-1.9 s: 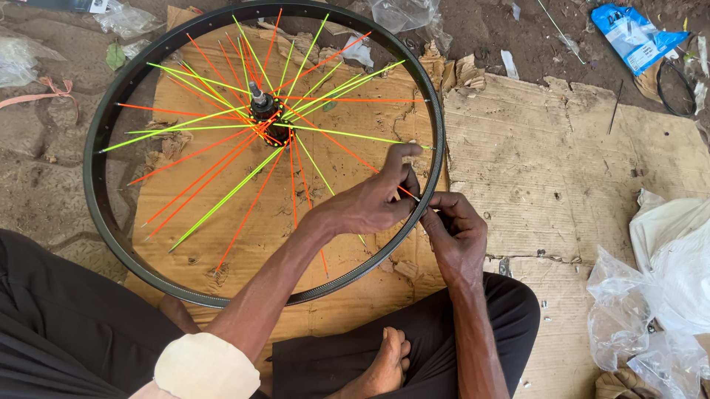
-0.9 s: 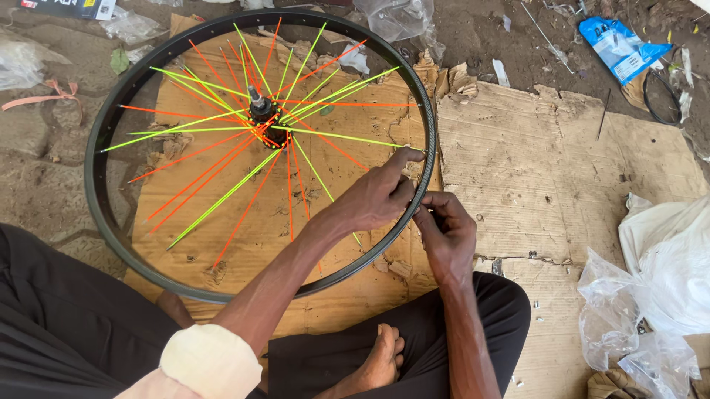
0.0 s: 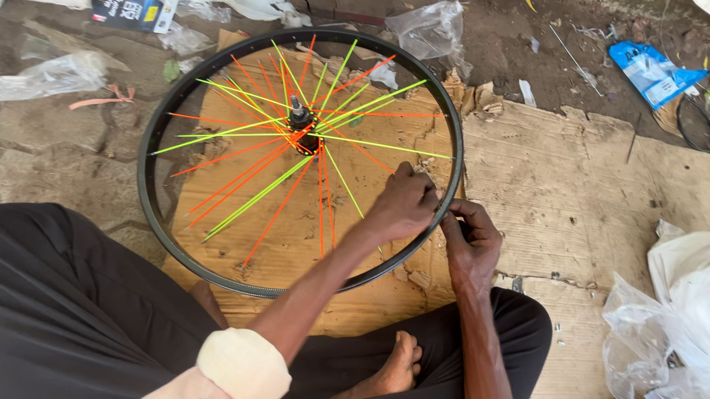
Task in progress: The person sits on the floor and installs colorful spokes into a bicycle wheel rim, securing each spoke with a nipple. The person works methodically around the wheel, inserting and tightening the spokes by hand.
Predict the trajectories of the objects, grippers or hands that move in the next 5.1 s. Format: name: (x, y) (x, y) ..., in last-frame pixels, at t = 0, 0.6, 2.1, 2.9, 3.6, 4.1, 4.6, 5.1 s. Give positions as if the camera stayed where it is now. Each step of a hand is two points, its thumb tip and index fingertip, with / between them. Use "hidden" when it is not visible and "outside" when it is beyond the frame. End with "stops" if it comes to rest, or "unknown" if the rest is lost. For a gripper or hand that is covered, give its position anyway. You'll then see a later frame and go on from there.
left hand: (442, 191)/(426, 199) (319, 191)/(296, 162) (382, 165)/(349, 153) (360, 186)/(370, 173) (289, 135)/(287, 122) (277, 141)/(281, 134) (280, 147)/(278, 138) (290, 142)/(286, 129)
right hand: (446, 214)/(447, 207) (471, 229)/(466, 219) (440, 224)/(443, 237) (448, 212)/(443, 227) (449, 210)/(443, 219) (443, 210)/(440, 216) stops

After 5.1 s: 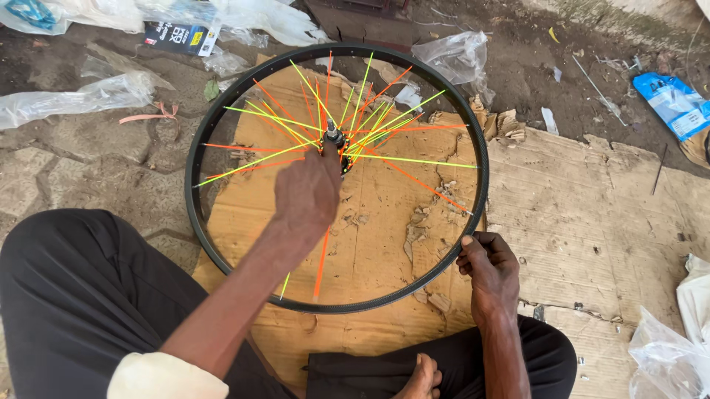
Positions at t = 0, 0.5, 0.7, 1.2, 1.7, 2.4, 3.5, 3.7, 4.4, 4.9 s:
left hand: (325, 166)/(322, 154) (328, 187)/(315, 165) (350, 206)/(327, 173) (378, 197)/(374, 184) (423, 212)/(395, 191) (449, 241)/(451, 228) (451, 242)/(444, 232) (448, 238)/(442, 229) (456, 233)/(459, 208) (455, 239)/(467, 197)
right hand: (466, 237)/(463, 240) (467, 236)/(464, 241) (468, 236)/(464, 241) (470, 234)/(466, 239) (485, 235)/(477, 233) (489, 253)/(488, 247) (461, 258)/(468, 249) (465, 256)/(468, 245) (464, 251)/(468, 244) (463, 250)/(468, 244)

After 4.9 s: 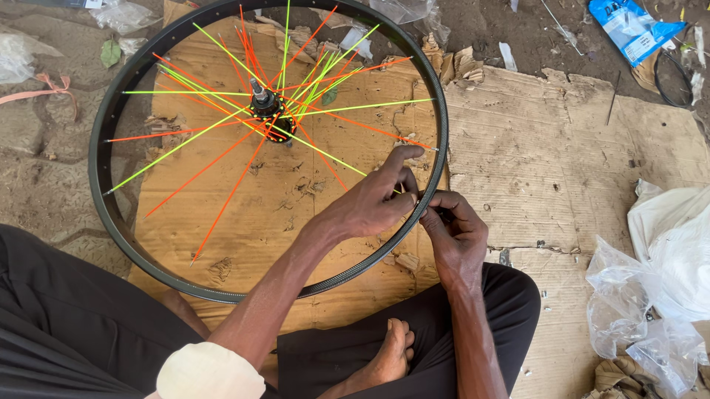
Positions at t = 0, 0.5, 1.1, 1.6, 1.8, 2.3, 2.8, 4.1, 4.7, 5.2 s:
left hand: (412, 200)/(423, 152) (393, 257)/(382, 248) (433, 217)/(417, 202) (407, 204)/(412, 191) (405, 203)/(409, 189) (405, 206)/(415, 191) (404, 204)/(411, 186) (426, 182)/(409, 174) (417, 183)/(412, 187) (421, 189)/(414, 187)
right hand: (422, 210)/(426, 202) (436, 201)/(438, 192) (527, 363)/(529, 357) (512, 390)/(510, 378) (518, 393)/(518, 382) (527, 285)/(531, 270) (425, 224)/(432, 215) (424, 202)/(429, 197) (427, 206)/(430, 200) (426, 202)/(431, 194)

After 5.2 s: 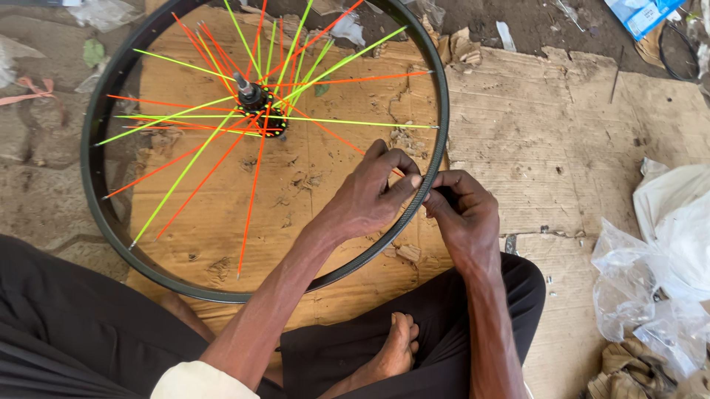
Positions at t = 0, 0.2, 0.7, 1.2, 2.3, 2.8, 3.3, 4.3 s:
black bicycle wheel with orange and green spokes: (265, 133) (259, 139) (259, 140) (254, 143) (261, 133) (264, 135) (275, 137) (280, 135)
left hand: (416, 183)/(409, 180) (407, 177)/(400, 188) (413, 174)/(402, 184) (401, 167)/(388, 184) (409, 183)/(402, 184) (408, 163)/(392, 184) (94, 36)/(61, 20) (91, 22)/outside

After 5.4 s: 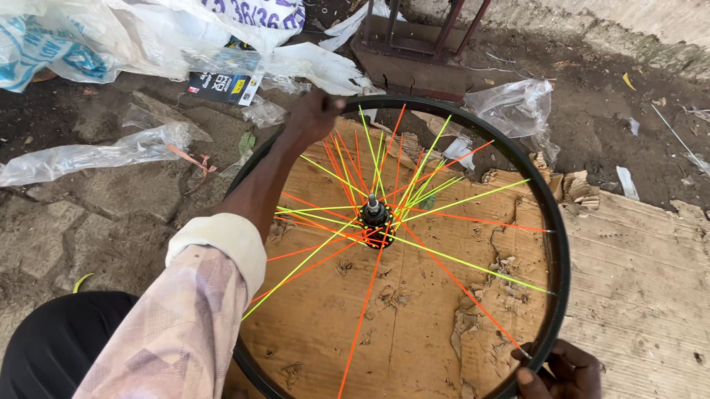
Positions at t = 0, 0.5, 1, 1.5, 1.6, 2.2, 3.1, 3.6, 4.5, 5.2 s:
black bicycle wheel with orange and green spokes: (390, 246) (387, 245) (387, 238) (389, 241) (389, 241) (384, 245) (392, 259) (389, 259) (388, 270) (378, 262)
left hand: (343, 102)/(331, 109) (370, 116)/(352, 108) (407, 87)/(398, 88) (452, 137)/(436, 97) (448, 141)/(430, 99) (442, 113)/(450, 108) (363, 246)/(376, 204) (376, 207)/(377, 184) (360, 285)/(364, 277) (408, 280)/(378, 250)
right hand: (523, 364)/(554, 348) (525, 364)/(550, 347) (525, 366)/(553, 350) (531, 365)/(555, 346) (530, 366)/(554, 346) (532, 366)/(553, 343) (565, 348)/(560, 338) (518, 364)/(521, 388) (551, 360)/(536, 371) (506, 376)/(505, 386)

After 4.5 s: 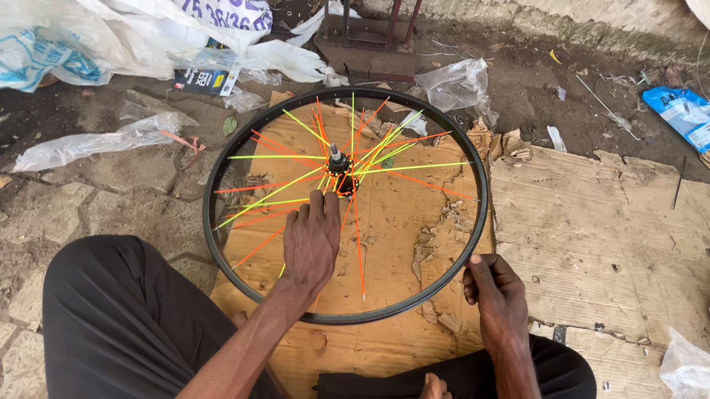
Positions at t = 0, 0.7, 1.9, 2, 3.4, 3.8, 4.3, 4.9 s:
black bicycle wheel with orange and green spokes: (346, 204) (339, 199) (335, 204) stops
left hand: (325, 219)/(327, 210) (364, 212)/(339, 192) (444, 245)/(428, 235) (440, 258)/(448, 244) (447, 247)/(453, 236) (450, 247)/(448, 237) (455, 247)/(447, 235) (458, 239)/(462, 215)
right hand: (475, 259)/(466, 271) (443, 275)/(443, 286) (457, 273)/(456, 282) (457, 273)/(455, 281) (466, 264)/(472, 261) (463, 262)/(471, 259) (465, 264)/(466, 252) (466, 260)/(468, 252)

